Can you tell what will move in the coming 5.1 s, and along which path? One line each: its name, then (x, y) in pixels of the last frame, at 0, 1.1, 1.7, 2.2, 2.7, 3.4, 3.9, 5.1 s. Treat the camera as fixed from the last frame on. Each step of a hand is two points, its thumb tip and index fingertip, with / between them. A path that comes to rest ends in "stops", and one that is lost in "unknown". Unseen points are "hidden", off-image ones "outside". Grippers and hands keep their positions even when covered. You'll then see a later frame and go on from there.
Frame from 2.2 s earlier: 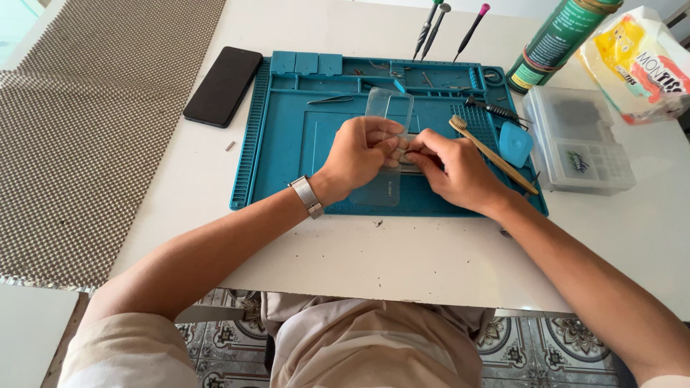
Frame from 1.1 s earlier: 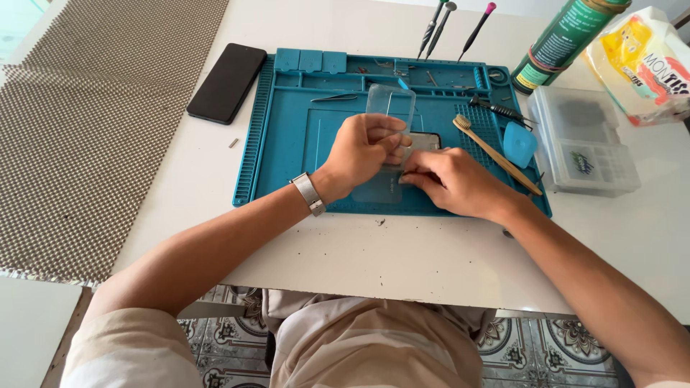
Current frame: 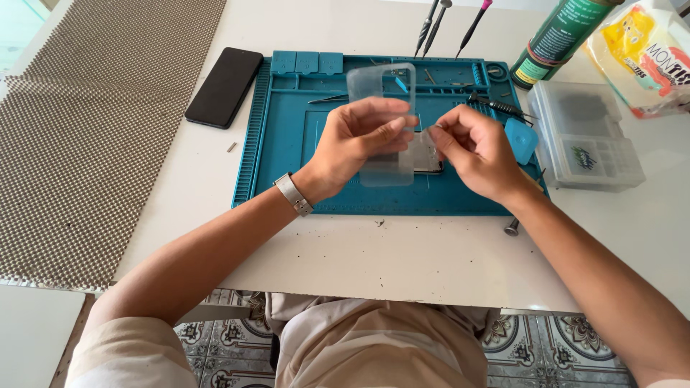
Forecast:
translucent phone back cover: (384, 125) (371, 195) (388, 96) (391, 112) (396, 121) stops
small thin metal pry pick: (427, 134) (413, 155) (433, 129) hidden hidden hidden hidden hidden
left hand: (397, 125)/(408, 108) (390, 192)/(366, 198) (376, 108)/(412, 106) (392, 146)/(405, 131) (392, 152)/(405, 141) stops
right hand: (433, 133)/(437, 138) (420, 156)/(424, 164) (441, 123)/(445, 130) (418, 164)/(420, 159) (400, 175)/(401, 167) (396, 173)/(397, 164) (402, 170)/(404, 164) (395, 176)/(399, 174)

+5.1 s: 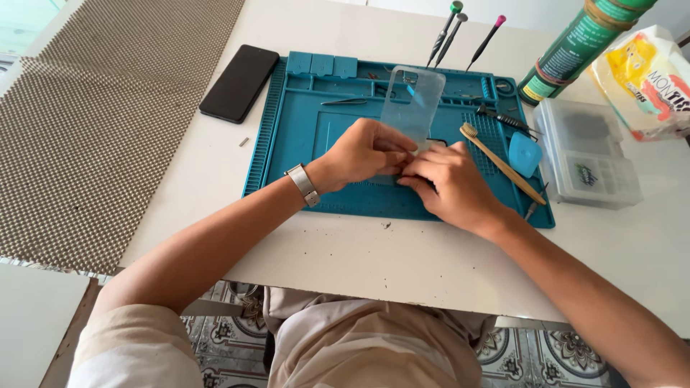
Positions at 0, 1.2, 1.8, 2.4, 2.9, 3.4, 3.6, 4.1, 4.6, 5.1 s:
translucent phone back cover: (406, 124) (392, 95) (415, 133) (415, 130) stops
small thin metal pry pick: hidden (448, 133) hidden hidden hidden hidden (414, 175) hidden hidden hidden
left hand: (400, 158)/(412, 149) (396, 106)/(420, 116) (409, 151)/(415, 152) stops
right hand: (404, 181)/(408, 180) (456, 127)/(464, 132) (402, 176)/(402, 173) (399, 181)/(399, 178) (408, 176)/(408, 176) (416, 180)/(418, 179) (422, 179)/(422, 178) (431, 183)/(434, 182) (399, 184)/(402, 182) (396, 190)/(400, 183)

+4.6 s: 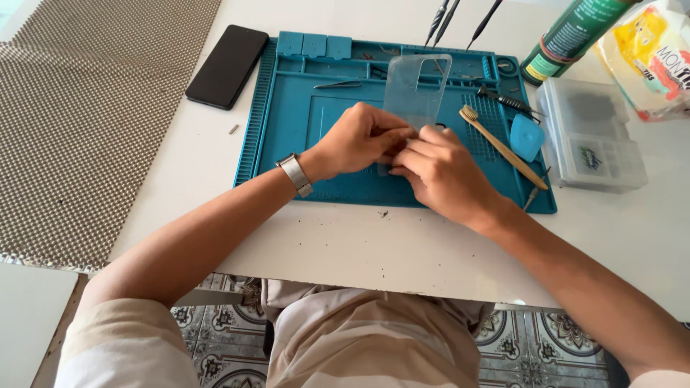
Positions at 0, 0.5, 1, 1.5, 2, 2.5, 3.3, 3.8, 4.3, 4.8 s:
translucent phone back cover: (412, 114) (409, 114) (407, 112) (409, 112) (411, 102) (414, 141) (364, 172) (370, 162) stops
small thin metal pry pick: hidden hidden hidden hidden hidden (487, 90) (439, 145) (415, 172) (417, 180) hidden
left hand: (407, 137)/(413, 140) (407, 132)/(412, 136) (406, 128)/(417, 132) (406, 130)/(409, 125) (404, 124)/(416, 85) (417, 151)/(435, 129) (377, 172)/(393, 155) (391, 177)/(396, 161) (395, 187)/(403, 147) (394, 187)/(401, 149)
right hand: (398, 171)/(401, 169) (394, 178)/(398, 171) (406, 171)/(410, 165) (448, 353)/(459, 356) (501, 364)/(533, 382) (493, 87)/(514, 59) (427, 165)/(422, 159) (424, 176)/(420, 167) (424, 180)/(420, 173) (418, 174)/(413, 166)

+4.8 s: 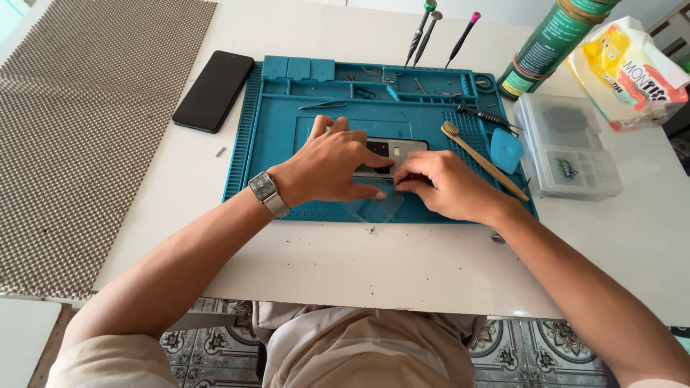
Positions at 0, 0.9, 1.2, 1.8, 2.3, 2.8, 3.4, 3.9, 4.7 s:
small thin metal pry pick: hidden hidden (401, 193) (411, 179) (407, 184) (402, 190) hidden hidden hidden
left hand: (380, 204)/(385, 167) (381, 203)/(388, 167) (382, 199)/(412, 139) (380, 193)/(412, 142) (378, 195)/(384, 148) (378, 196)/(381, 149) (376, 195)/(381, 171) (375, 199)/(369, 179) (376, 200)/(368, 180)
right hand: (402, 191)/(397, 183) (406, 195)/(401, 189) (402, 191)/(400, 184) (407, 179)/(404, 163) (401, 186)/(401, 176) stops

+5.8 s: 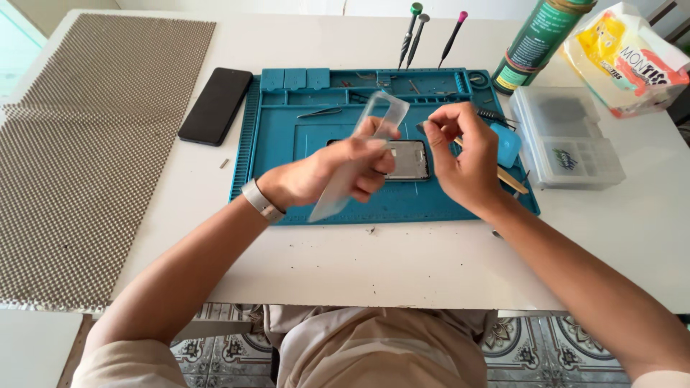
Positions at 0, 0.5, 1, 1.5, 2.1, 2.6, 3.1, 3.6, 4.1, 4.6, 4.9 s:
translucent phone back cover: (358, 156) (377, 167) (376, 166) (345, 199) (333, 198) (331, 198) (333, 200) (333, 197) (333, 193) (338, 173) (351, 148)
small thin metal pry pick: (423, 127) (431, 123) (427, 131) (407, 162) (387, 194) (387, 196) (386, 190) hidden hidden hidden (438, 128)
left hand: (372, 143)/(391, 143) (381, 144)/(404, 110) (384, 148)/(410, 123) (371, 191)/(378, 185) (357, 197)/(346, 197) (355, 195)/(346, 196) (357, 198)/(345, 197) (356, 196)/(350, 195) (356, 192)/(347, 191) (367, 175)/(354, 175) (341, 118)/(392, 134)
right hand: (426, 124)/(436, 120) (436, 118)/(447, 116) (432, 127)/(426, 120) (407, 152)/(405, 142) (393, 197)/(386, 188) (393, 197)/(387, 190) (392, 199)/(374, 180) (410, 342)/(378, 321) (340, 377)/(295, 334) (403, 222)/(394, 177) (437, 125)/(452, 108)

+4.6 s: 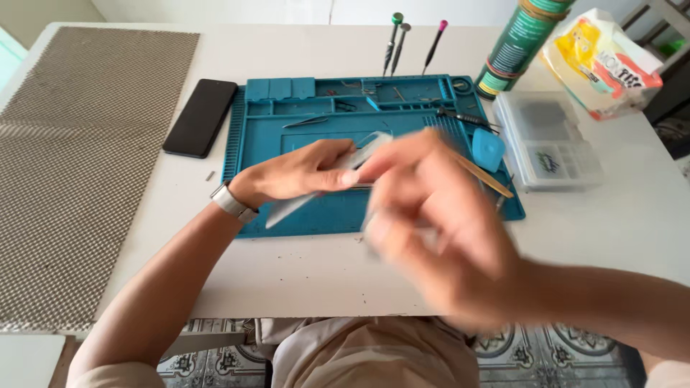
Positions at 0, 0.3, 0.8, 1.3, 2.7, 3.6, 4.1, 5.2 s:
translucent phone back cover: (327, 180) (338, 155) (364, 150) (366, 170) (347, 212) (356, 213) (350, 211) (343, 206)
small thin metal pry pick: hidden (424, 133) (412, 138) (416, 138) hidden hidden (390, 217) (395, 172)
left hand: (355, 181)/(343, 181) (326, 126)/(378, 140) (359, 135)/(376, 127) (372, 156)/(374, 152) (358, 243)/(369, 220) (354, 245)/(372, 217) (352, 240)/(356, 221) (352, 226)/(353, 215)
right hand: (387, 228)/(377, 184) (423, 130)/(436, 113) (409, 143)/(422, 123) (417, 140)/(424, 117) (386, 222)/(378, 216) (402, 220)/(392, 216) (393, 221)/(396, 210) (395, 175)/(411, 185)

